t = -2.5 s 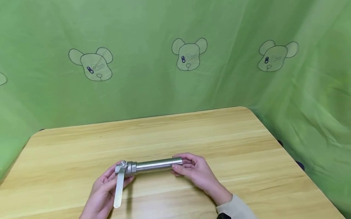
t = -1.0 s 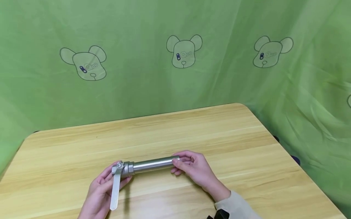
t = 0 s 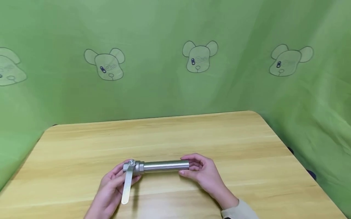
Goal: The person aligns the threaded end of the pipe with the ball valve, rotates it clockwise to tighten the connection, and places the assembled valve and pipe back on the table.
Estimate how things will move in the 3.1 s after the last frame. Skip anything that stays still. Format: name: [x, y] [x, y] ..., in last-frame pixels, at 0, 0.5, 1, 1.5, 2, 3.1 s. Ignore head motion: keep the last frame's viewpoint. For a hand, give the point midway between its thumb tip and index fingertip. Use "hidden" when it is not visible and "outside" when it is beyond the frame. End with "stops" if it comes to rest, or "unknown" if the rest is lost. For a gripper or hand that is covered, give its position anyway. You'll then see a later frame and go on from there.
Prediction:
steel ball valve with lever handle: [132, 168] [132, 168] [132, 168] [132, 167] [132, 167] [140, 166]
steel threaded pipe: [166, 165] [166, 166] [166, 165] [166, 165] [167, 166] [173, 160]
left hand: [141, 165] [141, 165] [141, 164] [141, 163] [141, 164] [148, 164]
right hand: [189, 165] [189, 164] [189, 163] [186, 164] [187, 163] [192, 155]

